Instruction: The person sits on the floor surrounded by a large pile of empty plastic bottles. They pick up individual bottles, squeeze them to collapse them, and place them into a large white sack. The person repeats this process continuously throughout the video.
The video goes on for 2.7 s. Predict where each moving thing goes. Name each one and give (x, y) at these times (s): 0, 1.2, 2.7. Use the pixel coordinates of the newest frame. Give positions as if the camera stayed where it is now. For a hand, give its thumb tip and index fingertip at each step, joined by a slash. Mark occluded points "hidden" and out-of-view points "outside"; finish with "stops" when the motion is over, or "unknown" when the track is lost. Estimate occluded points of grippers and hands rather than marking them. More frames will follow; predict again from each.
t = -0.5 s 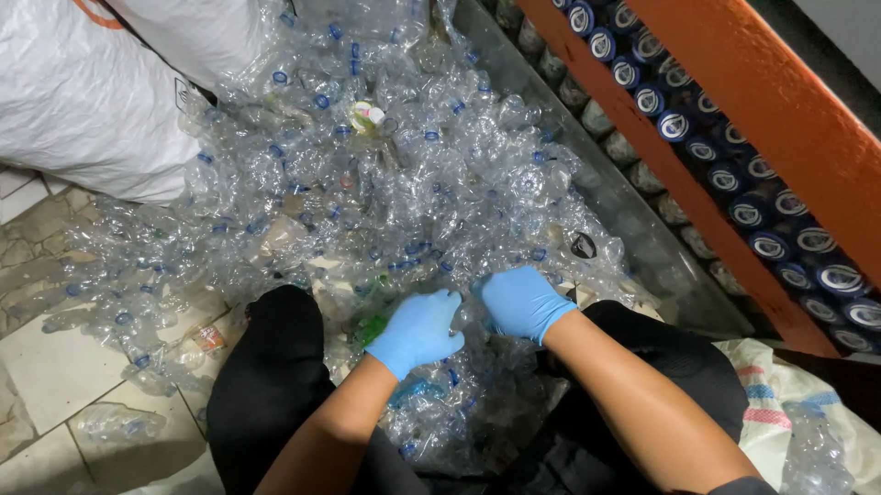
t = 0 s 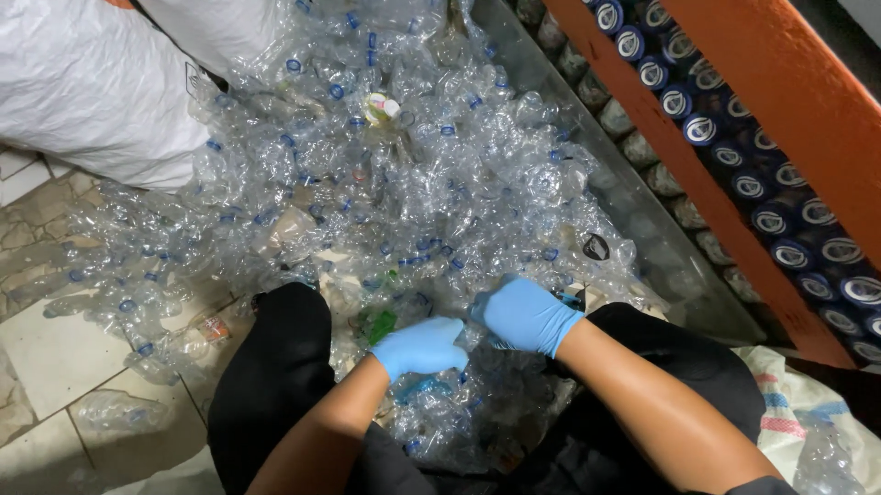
left hand: (464, 373)/(453, 354) (464, 319)/(472, 279) (445, 328)/(449, 325)
right hand: (494, 334)/(500, 320) (473, 333)/(478, 344) (470, 353)/(488, 347)

